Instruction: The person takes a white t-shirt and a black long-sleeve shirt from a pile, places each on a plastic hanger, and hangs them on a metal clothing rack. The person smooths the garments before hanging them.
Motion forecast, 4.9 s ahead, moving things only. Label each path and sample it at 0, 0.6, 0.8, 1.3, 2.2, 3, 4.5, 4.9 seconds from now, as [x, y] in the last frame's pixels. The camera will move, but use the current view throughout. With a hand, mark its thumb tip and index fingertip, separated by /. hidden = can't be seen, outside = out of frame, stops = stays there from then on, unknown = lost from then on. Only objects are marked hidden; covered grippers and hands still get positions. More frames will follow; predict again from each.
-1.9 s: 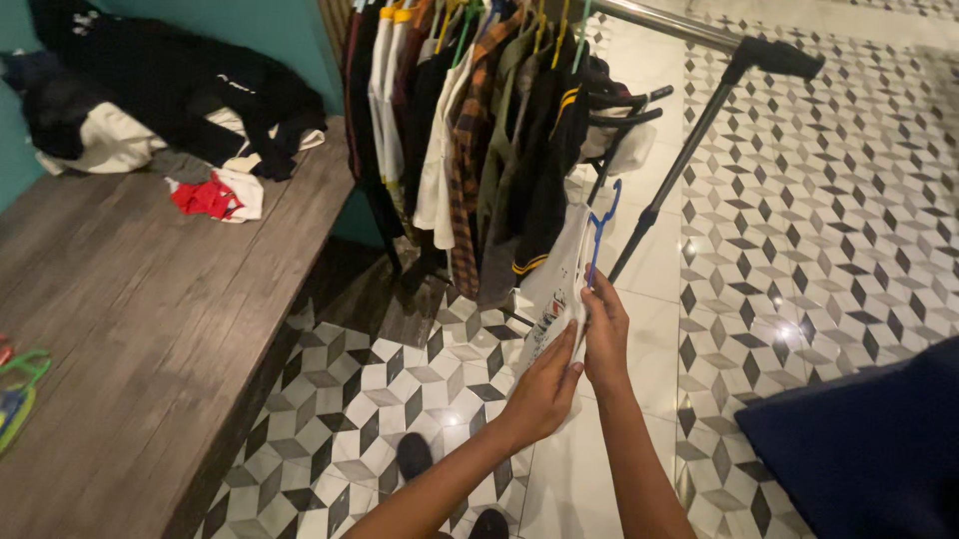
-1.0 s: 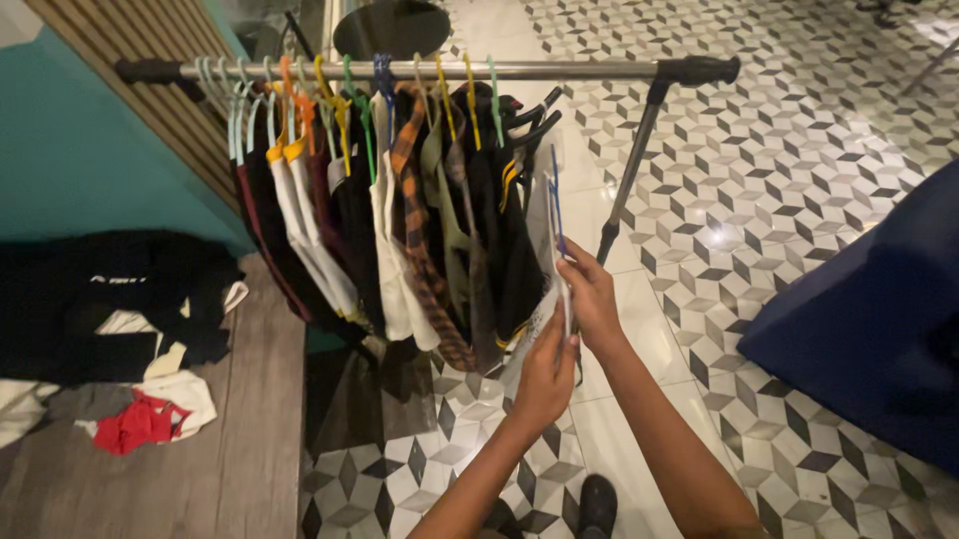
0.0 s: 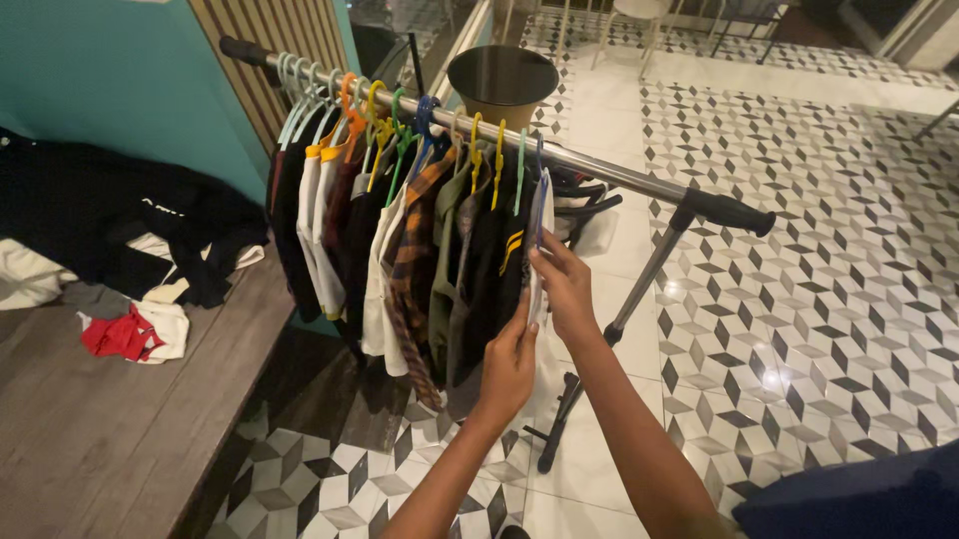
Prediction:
white t-shirt: [538, 247] [543, 270] [540, 266] [545, 279] [533, 294] [533, 285] [537, 251] [542, 245]
left hand: [533, 325]/[526, 288] [526, 306]/[520, 274] [524, 306]/[519, 276] [525, 310]/[519, 285] [481, 344]/[482, 331] [453, 346]/[437, 330] [478, 294]/[470, 291] [481, 292]/[474, 291]
right hand: [533, 253]/[537, 229] [524, 242]/[529, 220] [523, 240]/[527, 217] [524, 239]/[531, 217] [495, 346]/[503, 322] [532, 353]/[530, 345] [575, 231]/[574, 231] [610, 202]/[629, 188]

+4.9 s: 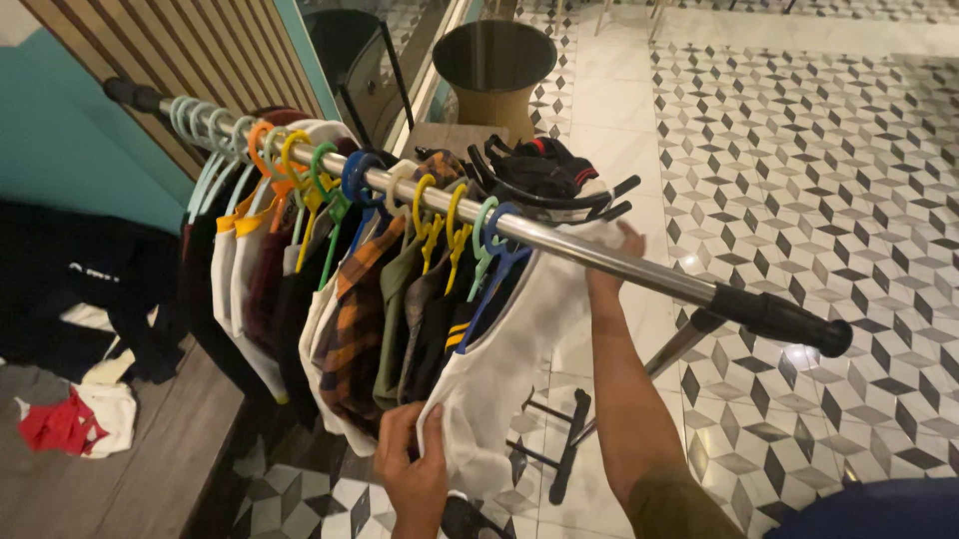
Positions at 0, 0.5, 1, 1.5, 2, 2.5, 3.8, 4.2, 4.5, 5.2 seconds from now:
white t-shirt: [506, 359] [492, 360] [483, 391] [482, 378] [472, 418] [474, 396] [441, 501] stops
left hand: [436, 410]/[427, 409] [445, 417]/[433, 414] [448, 435]/[432, 410] [426, 494]/[407, 477] outside/[371, 530] outside outside outside outside outside
right hand: [601, 238]/[622, 222] [522, 243]/[521, 240] [492, 321]/[503, 287] [455, 505]/[465, 489] [451, 534]/[448, 501] outside/[441, 527] outside outside outside outside

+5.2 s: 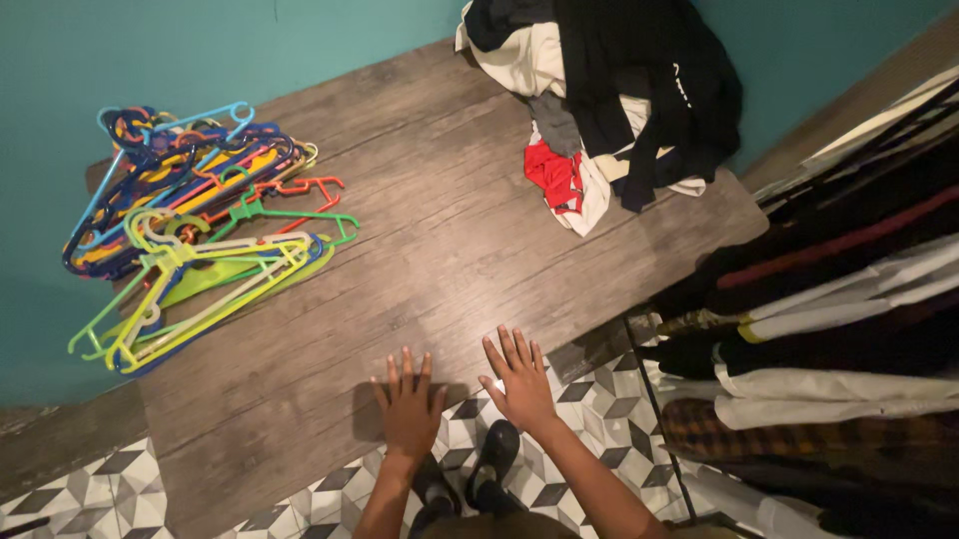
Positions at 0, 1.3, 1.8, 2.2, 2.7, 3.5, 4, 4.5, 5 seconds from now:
black long-sleeve shirt with orange logo: [617, 52] [617, 52] [617, 52] [617, 52] [617, 52] outside [642, 83] [623, 134] [619, 173]
left hand: [444, 389]/[426, 355] [470, 315]/[469, 281] [531, 245]/[527, 209] [611, 139]/[607, 103] [644, 109]/[639, 59] [620, 133]/[618, 97] [585, 62]/[612, 65] [595, 171]/[586, 177] [586, 196]/[584, 161]
right hand: [482, 377]/[486, 336] [504, 313]/[516, 281] [563, 226]/[568, 206] [650, 101]/[653, 83] [668, 15]/outside outside/[717, 4] [634, 146]/[622, 137] [672, 79]/[686, 76] [629, 124]/[633, 103]

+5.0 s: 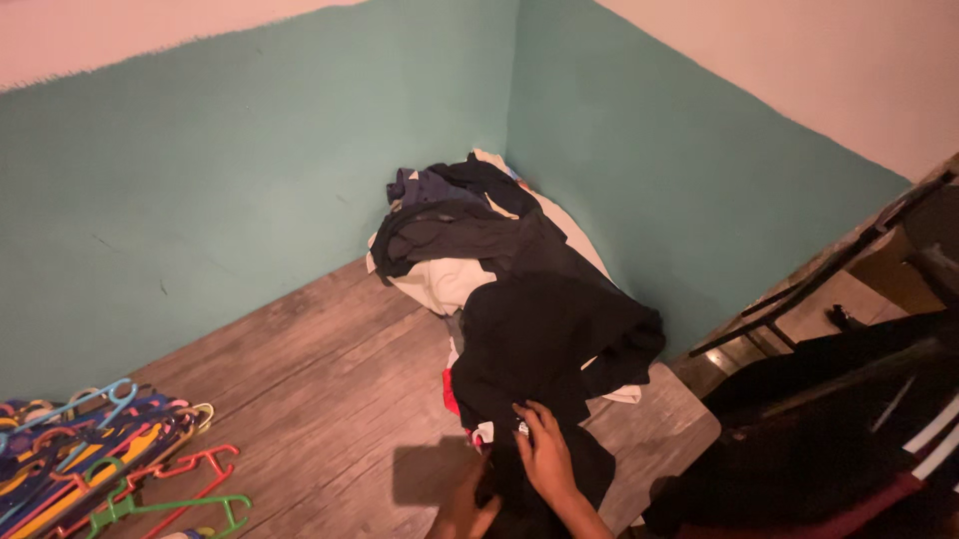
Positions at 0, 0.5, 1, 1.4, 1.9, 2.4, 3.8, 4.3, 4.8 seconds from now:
black long-sleeve shirt with orange logo: [532, 449] [535, 482] outside outside outside outside outside outside outside
black garment with white print: [577, 329] [577, 329] [577, 329] [577, 329] outside [496, 538] [474, 484] [504, 363] [515, 331]
left hand: [495, 501]/[486, 451] [498, 523]/[474, 467] outside outside outside outside outside outside outside
right hand: [518, 433]/[518, 405] [540, 477]/[534, 456] outside outside outside outside outside [492, 318]/[500, 288] outside/[449, 499]

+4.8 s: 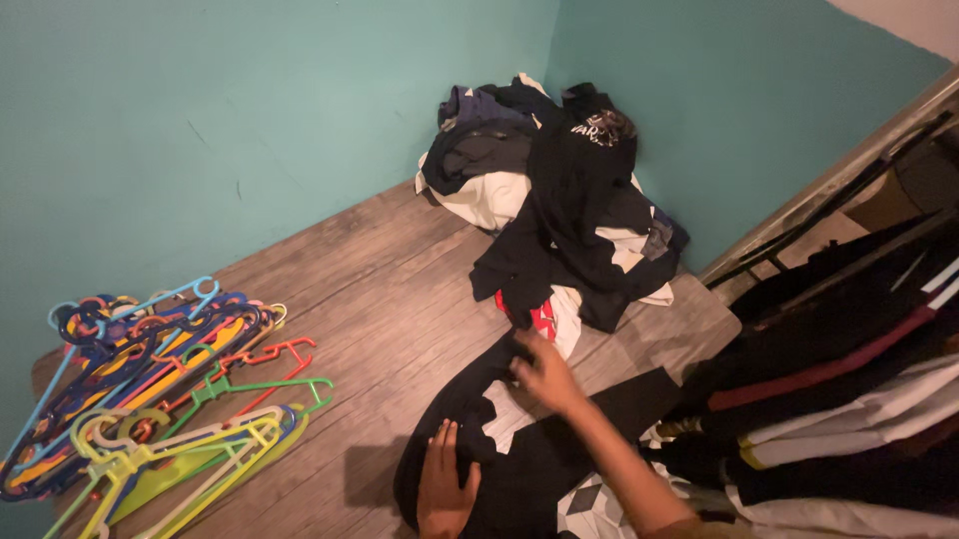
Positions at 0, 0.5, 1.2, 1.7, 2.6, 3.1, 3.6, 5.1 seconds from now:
black long-sleeve shirt with orange logo: [509, 464] [475, 478] outside outside outside outside outside outside
left hand: [475, 461]/[451, 422] [450, 491]/[443, 457] outside/[417, 514] outside/[410, 535] outside outside outside outside
right hand: [514, 364]/[519, 332] [489, 452]/[493, 424] outside/[482, 510] outside/[578, 520] outside outside outside outside

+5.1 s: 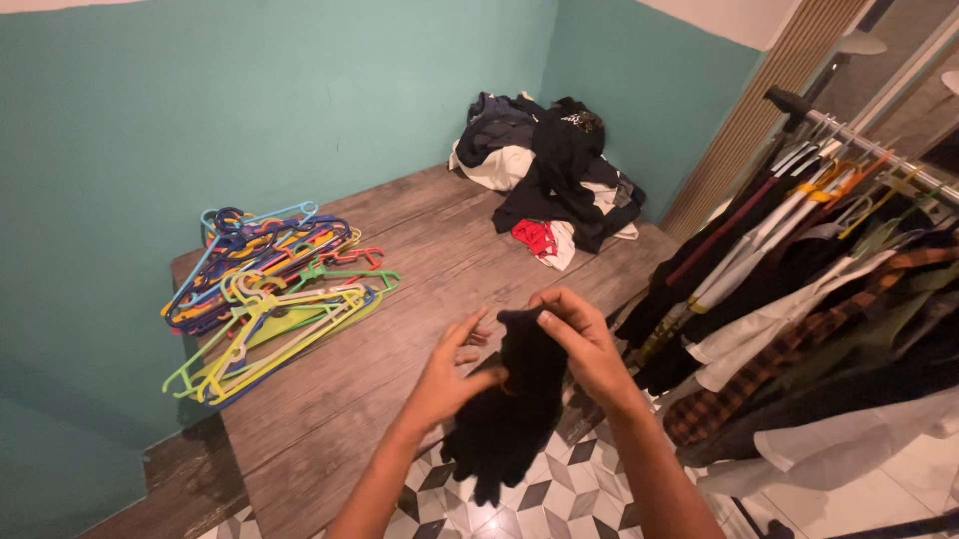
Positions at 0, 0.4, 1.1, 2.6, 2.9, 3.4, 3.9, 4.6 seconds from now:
black long-sleeve shirt with orange logo: [512, 404] [532, 413] [477, 369] [478, 399] [484, 407] [451, 431] [457, 407] [440, 414]
left hand: [502, 376]/[487, 311] [505, 406]/[498, 361] [394, 319]/[383, 304] [372, 361]/[350, 357] [358, 420]/[353, 407] [312, 400]/[309, 397] [302, 366]/[290, 354] [292, 387]/[284, 376]
right hand: [543, 317]/[534, 312] [585, 314]/[573, 306] [583, 320]/[591, 312] [605, 325]/[605, 323] [610, 324]/[609, 315] [602, 343]/[603, 343] [613, 322]/[616, 316] [607, 350]/[596, 344]

